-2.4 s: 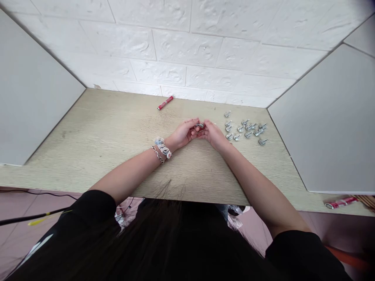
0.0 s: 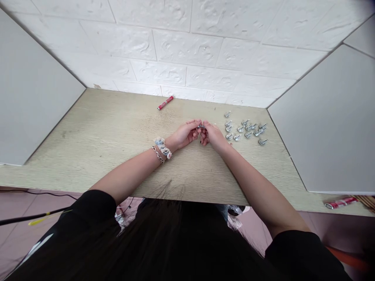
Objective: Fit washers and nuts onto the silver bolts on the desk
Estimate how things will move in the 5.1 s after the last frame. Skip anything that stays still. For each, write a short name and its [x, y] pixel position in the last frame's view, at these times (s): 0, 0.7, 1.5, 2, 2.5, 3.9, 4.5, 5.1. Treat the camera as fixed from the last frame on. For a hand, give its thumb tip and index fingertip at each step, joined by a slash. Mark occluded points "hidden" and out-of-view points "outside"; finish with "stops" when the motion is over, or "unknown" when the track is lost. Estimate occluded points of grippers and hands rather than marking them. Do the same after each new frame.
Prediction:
right hand: [201, 117]/[200, 132] [198, 122]/[202, 124] [202, 117]/[200, 133] [201, 119]/[200, 132] [201, 120]/[203, 128] [209, 133]/[203, 128] [202, 135]/[194, 134] [201, 125]/[204, 123]

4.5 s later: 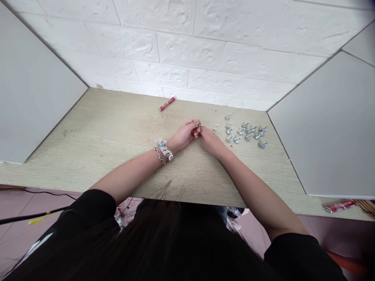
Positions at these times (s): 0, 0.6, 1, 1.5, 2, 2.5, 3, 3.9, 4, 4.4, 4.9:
left hand: [200, 120]/[199, 125] [201, 119]/[201, 122] [205, 124]/[208, 124] [203, 124]/[206, 121] [205, 127]/[208, 124] [206, 127]/[208, 124] [201, 126]/[205, 123] [199, 124]/[200, 121] [199, 125]/[200, 122] [197, 128]/[202, 128] [197, 129]/[202, 128]
right hand: [202, 137]/[194, 136] [202, 126]/[205, 124] [203, 127]/[200, 123] [202, 127]/[203, 125] [202, 131]/[205, 129] [203, 130]/[204, 129] [208, 129]/[206, 127] [198, 134]/[196, 127] [198, 133]/[196, 127] [218, 122]/[214, 119] [215, 126]/[213, 127]

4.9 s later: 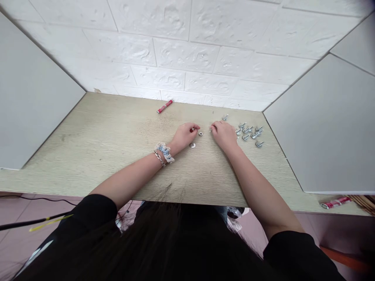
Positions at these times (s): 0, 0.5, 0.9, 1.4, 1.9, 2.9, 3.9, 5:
small silver nut: [211, 128] [206, 126] [202, 124] [195, 124] [188, 123] stops
left hand: [195, 131]/[200, 130] [194, 130]/[199, 130] [196, 127]/[199, 127] [198, 127]/[200, 130] [199, 128]/[198, 135] [199, 123]/[195, 134] stops
right hand: [213, 127]/[211, 128] [212, 130]/[208, 133] [207, 127]/[200, 125] [204, 128]/[196, 127] [201, 133]/[191, 127] [200, 126]/[202, 138] [199, 127]/[201, 137] [199, 128]/[198, 133]

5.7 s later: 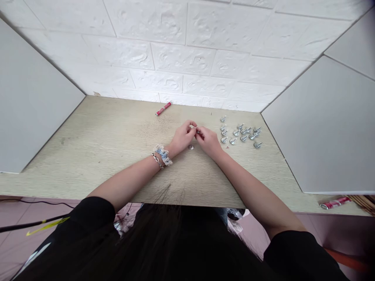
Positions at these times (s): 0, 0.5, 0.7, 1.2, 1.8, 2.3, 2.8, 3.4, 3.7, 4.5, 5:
silver bolt with washer and nut: [223, 128] [223, 128] [223, 128] [223, 128] hidden hidden [201, 127] stops
left hand: [194, 129]/[196, 128] [194, 131]/[196, 130] [193, 130]/[196, 129] [194, 132]/[197, 132] [197, 132]/[197, 134] [197, 133]/[200, 131] [199, 134]/[201, 128] [201, 134]/[202, 128] [201, 133]/[204, 127] [202, 131]/[202, 128] [202, 135]/[204, 128]
right hand: [195, 133]/[193, 133] [192, 136]/[195, 140] [192, 137]/[194, 139] [196, 135]/[195, 135] [221, 130]/[217, 125] [223, 128]/[218, 124] [205, 125]/[203, 125] [201, 126]/[201, 126] [203, 124]/[199, 132] [202, 125]/[199, 133] [204, 124]/[202, 134]

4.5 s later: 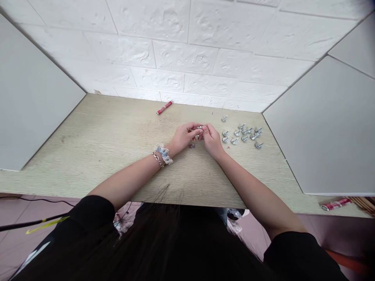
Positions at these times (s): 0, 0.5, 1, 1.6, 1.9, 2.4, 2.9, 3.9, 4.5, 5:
silver bolt with washer and nut: [200, 128] [201, 130] [201, 129] [202, 129] [201, 131] [203, 136] [204, 140] [201, 127] stops
left hand: [203, 130]/[203, 128] [203, 134]/[205, 128] [202, 133]/[204, 127] [202, 133]/[204, 127] [203, 137]/[205, 129] [201, 139]/[205, 133] [205, 146]/[205, 140] [202, 128]/[201, 127] stops
right hand: [203, 124]/[200, 132] [205, 123]/[203, 134] [203, 124]/[202, 132] [204, 130]/[203, 129] [204, 127]/[202, 131] [202, 135]/[198, 132] [203, 130]/[203, 124] [203, 124]/[201, 129] [202, 123]/[202, 130] [202, 130]/[203, 127]

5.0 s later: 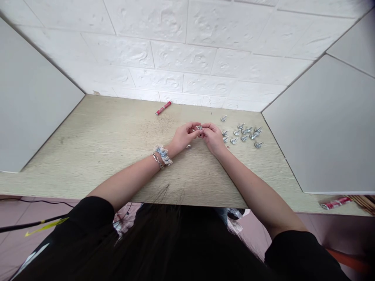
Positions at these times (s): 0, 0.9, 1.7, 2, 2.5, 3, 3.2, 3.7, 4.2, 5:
right hand: [201, 130]/[203, 127] [202, 123]/[197, 130] [202, 124]/[201, 129] [202, 123]/[196, 133] [200, 127]/[200, 131] [200, 128]/[200, 129] [201, 131]/[201, 129] [201, 124]/[199, 129] [199, 128]/[200, 131] [196, 131]/[197, 130]

